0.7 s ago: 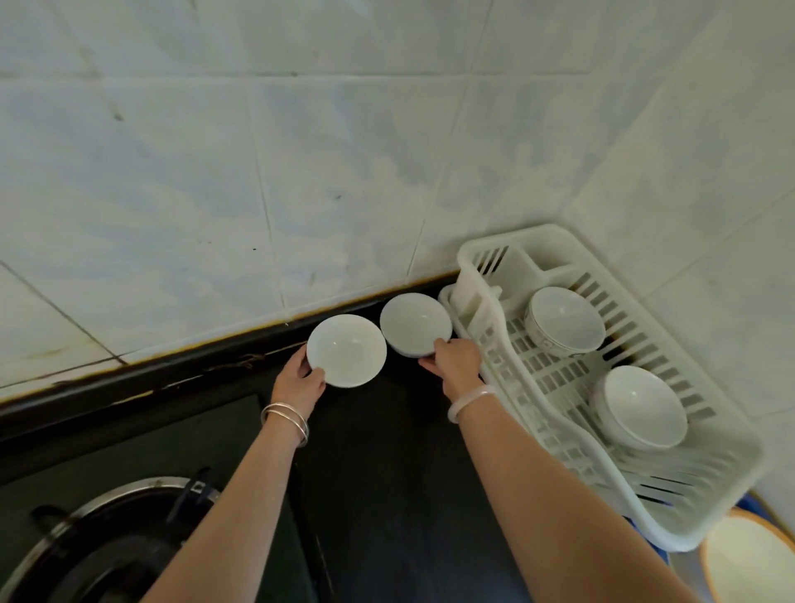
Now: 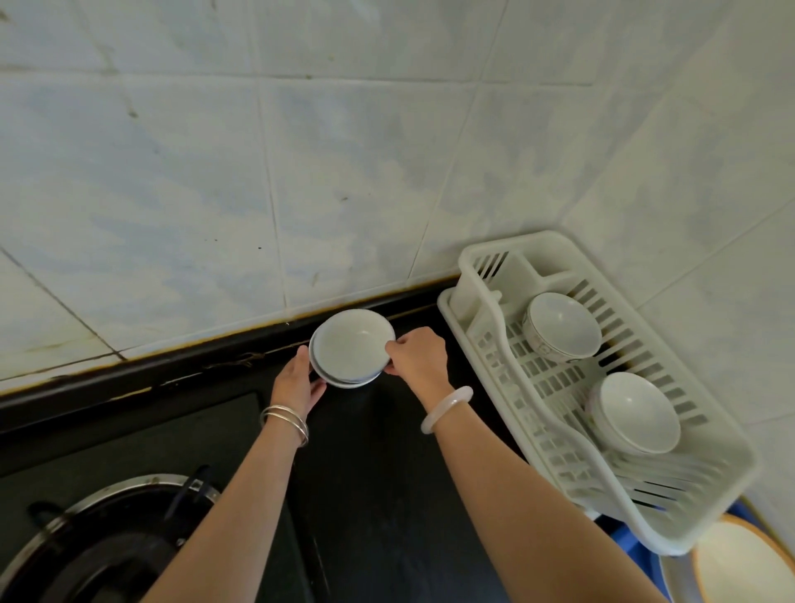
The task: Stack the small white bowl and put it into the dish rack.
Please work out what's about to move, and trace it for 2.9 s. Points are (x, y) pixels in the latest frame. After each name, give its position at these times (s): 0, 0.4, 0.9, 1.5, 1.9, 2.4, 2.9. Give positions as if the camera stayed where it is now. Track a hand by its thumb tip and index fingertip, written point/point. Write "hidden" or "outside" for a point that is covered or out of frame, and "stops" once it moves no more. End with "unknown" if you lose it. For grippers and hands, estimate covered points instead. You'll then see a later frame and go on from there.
small white bowl: (354, 344) (352, 345) (384, 344) (583, 352) (574, 383) (562, 385) (570, 387)
small white bowl: (347, 356) (350, 355) (383, 353) (578, 361) (571, 390) (558, 391) (567, 395)
left hand: (305, 348)/(311, 348) (317, 357)/(310, 343) (349, 352)/(347, 332) (541, 341)/(541, 328) (538, 362)/(542, 359) (536, 361)/(527, 361) (570, 338)/(553, 341)
right hand: (391, 345)/(389, 351) (385, 350)/(386, 341) (416, 360)/(413, 335) (607, 386)/(612, 370) (591, 418)/(588, 411) (582, 413)/(579, 409) (694, 416)/(671, 402)

